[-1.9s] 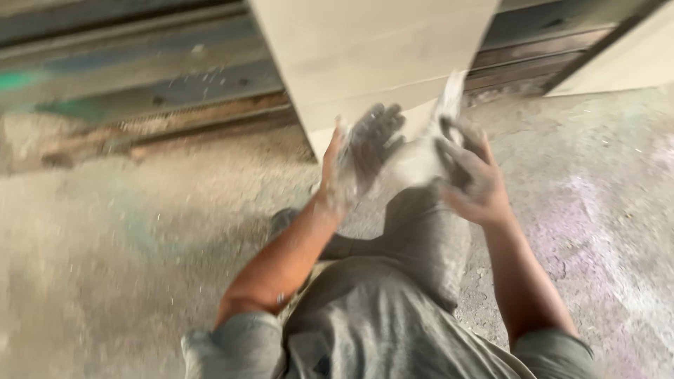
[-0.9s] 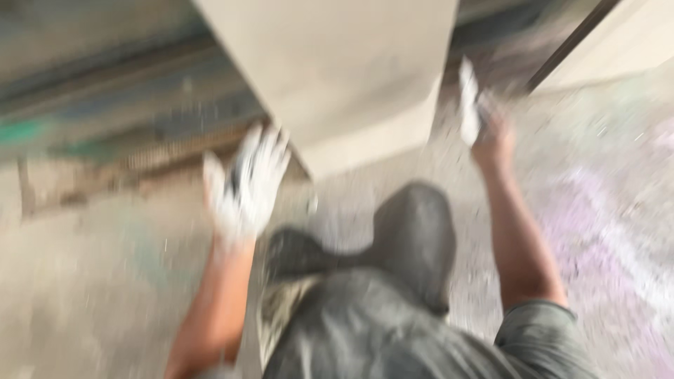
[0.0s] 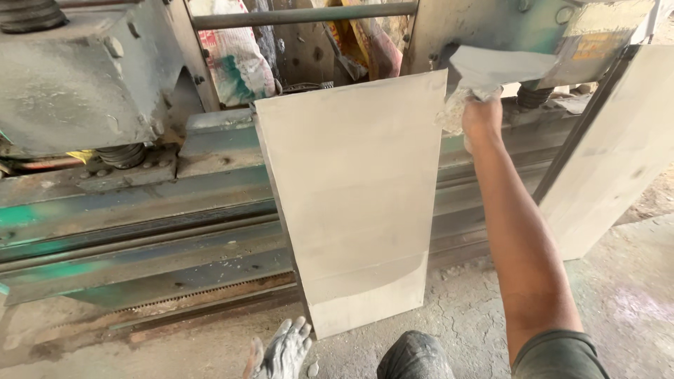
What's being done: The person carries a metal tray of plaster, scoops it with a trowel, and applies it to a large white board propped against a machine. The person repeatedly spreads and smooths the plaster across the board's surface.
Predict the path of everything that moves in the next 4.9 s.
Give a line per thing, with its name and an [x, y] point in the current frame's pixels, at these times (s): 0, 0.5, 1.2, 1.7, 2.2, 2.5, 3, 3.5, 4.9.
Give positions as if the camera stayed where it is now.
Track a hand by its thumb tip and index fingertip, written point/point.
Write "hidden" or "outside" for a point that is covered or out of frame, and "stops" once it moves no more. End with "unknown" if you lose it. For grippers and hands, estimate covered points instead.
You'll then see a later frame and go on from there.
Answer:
wide plaster-covered scraper: [487, 76] [303, 109] [311, 99] [299, 104] [289, 107] [315, 136] [320, 366] [346, 219] [326, 312]
left hand: [248, 341]/[285, 323] [255, 339]/[293, 318] [256, 339]/[290, 320] [275, 316]/[306, 301] [269, 330]/[300, 312] [263, 328]/[288, 308] [244, 347]/[262, 325] [217, 365]/[251, 333] [303, 352]/[311, 342]
right hand: [465, 96]/[478, 78] [306, 135]/[323, 115] [308, 138]/[325, 110] [299, 132]/[317, 108] [293, 144]/[306, 118] [317, 173]/[325, 156] [334, 361]/[328, 337] [337, 258]/[325, 224] [327, 340]/[318, 331]

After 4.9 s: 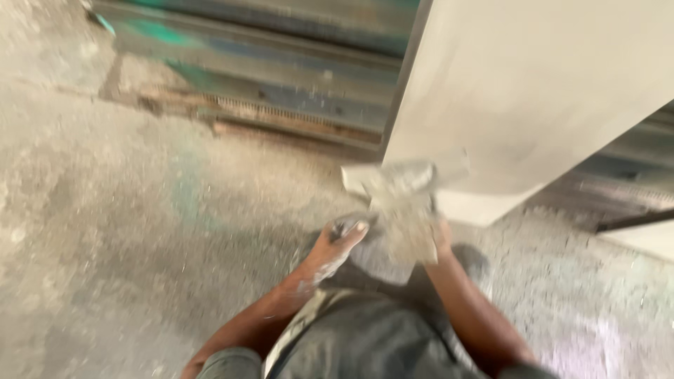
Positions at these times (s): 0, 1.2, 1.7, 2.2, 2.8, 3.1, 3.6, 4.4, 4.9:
wide plaster-covered scraper: [400, 198] [315, 195] [269, 197] [272, 208] [444, 214] [488, 242] [533, 9] outside outside
large white plastered board: [511, 84] hidden hidden [498, 124] [556, 88] stops
left hand: [366, 225]/[374, 218] [305, 224]/[304, 222] [267, 226]/[266, 219] [267, 236]/[265, 230] [430, 236]/[428, 223] [410, 249]/[405, 252] [386, 248]/[391, 253] [295, 235]/[300, 234] [388, 224]/[395, 222]

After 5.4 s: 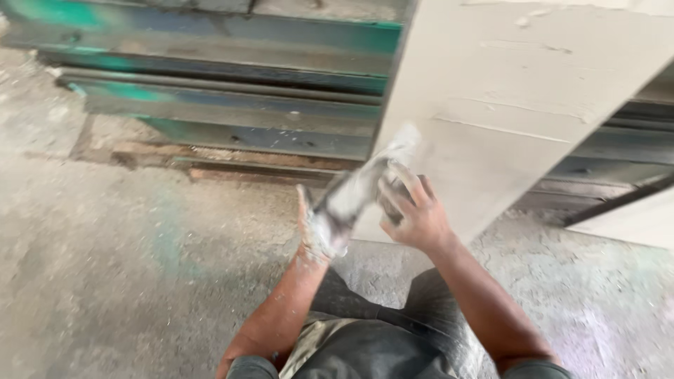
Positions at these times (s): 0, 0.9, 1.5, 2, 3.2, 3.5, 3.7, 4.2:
wide plaster-covered scraper: [374, 181] [453, 238] [493, 154] [442, 48] [425, 223] [382, 256] [410, 164] [434, 123]
left hand: [302, 187]/[346, 176] [421, 227]/[440, 204] [354, 193]/[370, 199] [386, 224]/[406, 239] [387, 195]/[439, 198] [307, 174]/[361, 158] [258, 182]/[312, 160] [423, 221]/[453, 237]
right hand: [388, 212]/[385, 183] [460, 273]/[444, 254] [484, 188]/[481, 154] [524, 55]/[523, 47] [438, 241]/[432, 223] [401, 239]/[396, 225] [432, 189]/[413, 173] [455, 161]/[445, 136]

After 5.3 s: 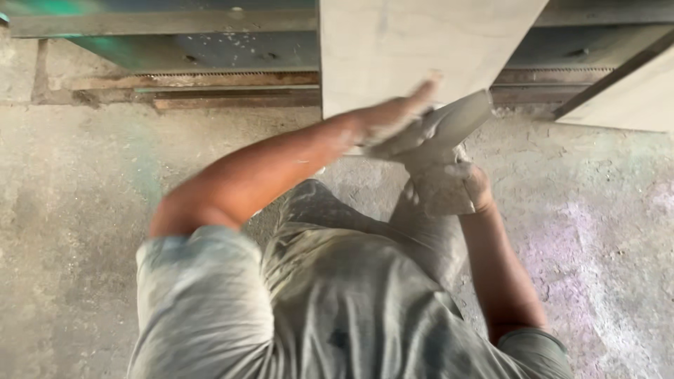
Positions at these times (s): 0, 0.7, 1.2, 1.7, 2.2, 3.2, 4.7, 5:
wide plaster-covered scraper: [437, 145] [369, 127] [411, 128] outside outside [431, 151] outside outside
left hand: [425, 81]/[452, 105] [297, 45]/[381, 13] [240, 33]/outside [225, 108]/[288, 85] [288, 92]/[342, 90] [359, 60]/[429, 89] [346, 52]/[394, 50] [276, 96]/[325, 91]
right hand: [453, 169]/[422, 153] [396, 133]/[380, 117] [420, 154]/[397, 147] outside outside [427, 168]/[397, 166] outside outside

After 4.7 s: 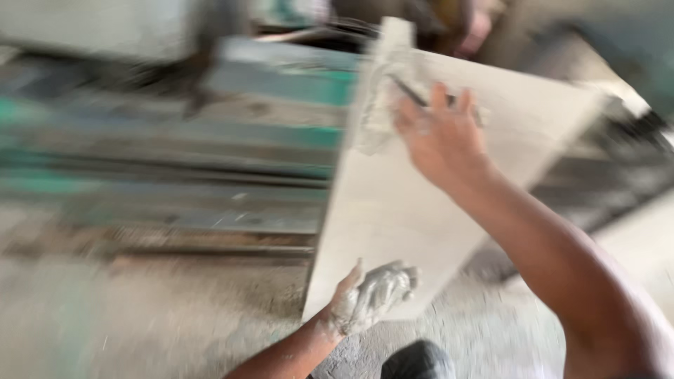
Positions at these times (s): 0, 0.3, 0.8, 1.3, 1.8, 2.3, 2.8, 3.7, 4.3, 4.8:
wide plaster-covered scraper: [390, 86] [564, 121] outside [453, 89] [421, 59] [313, 323] [390, 363] [359, 306] [407, 113] [345, 275]
left hand: [355, 263]/[397, 267] [279, 292]/[326, 285] [258, 320]/[302, 307] [267, 320]/[312, 311] [264, 284]/[295, 270] [252, 285]/[276, 268] [333, 310]/[372, 313] [308, 301]/[377, 268] [237, 293]/[302, 256] [208, 321]/[259, 281]
right hand: [426, 132]/[407, 114] [584, 165]/[567, 139] [656, 152]/outside [436, 107]/[465, 86] [399, 118]/[428, 89] [328, 343]/[323, 327] [410, 374]/[379, 359] [390, 324]/[372, 310] [375, 154]/[402, 109] [333, 302]/[339, 270]

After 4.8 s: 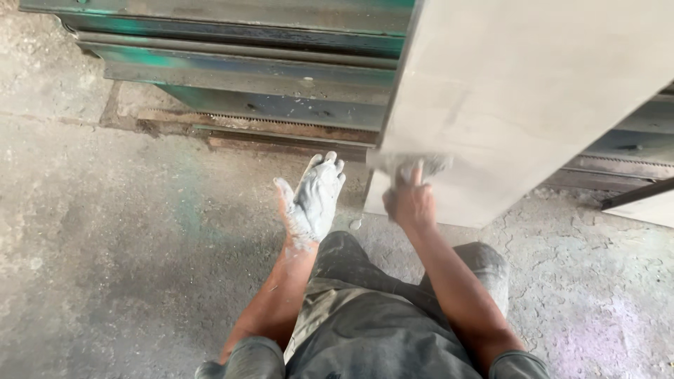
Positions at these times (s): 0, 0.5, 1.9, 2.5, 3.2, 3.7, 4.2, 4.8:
wide plaster-covered scraper: [409, 166] [393, 252] hidden [387, 83] [414, 260] [563, 300] [636, 218] outside
left hand: [275, 182]/[321, 157] [370, 189]/[408, 175] [335, 167]/[389, 167] [296, 171]/[358, 153] [427, 144]/[456, 138] [249, 151]/[294, 128] unknown
right hand: [393, 191]/[402, 162] [409, 276]/[391, 258] [505, 13]/[523, 20] [364, 125]/[380, 68] [441, 281]/[420, 249] [589, 318]/[562, 281] outside/[652, 208] outside

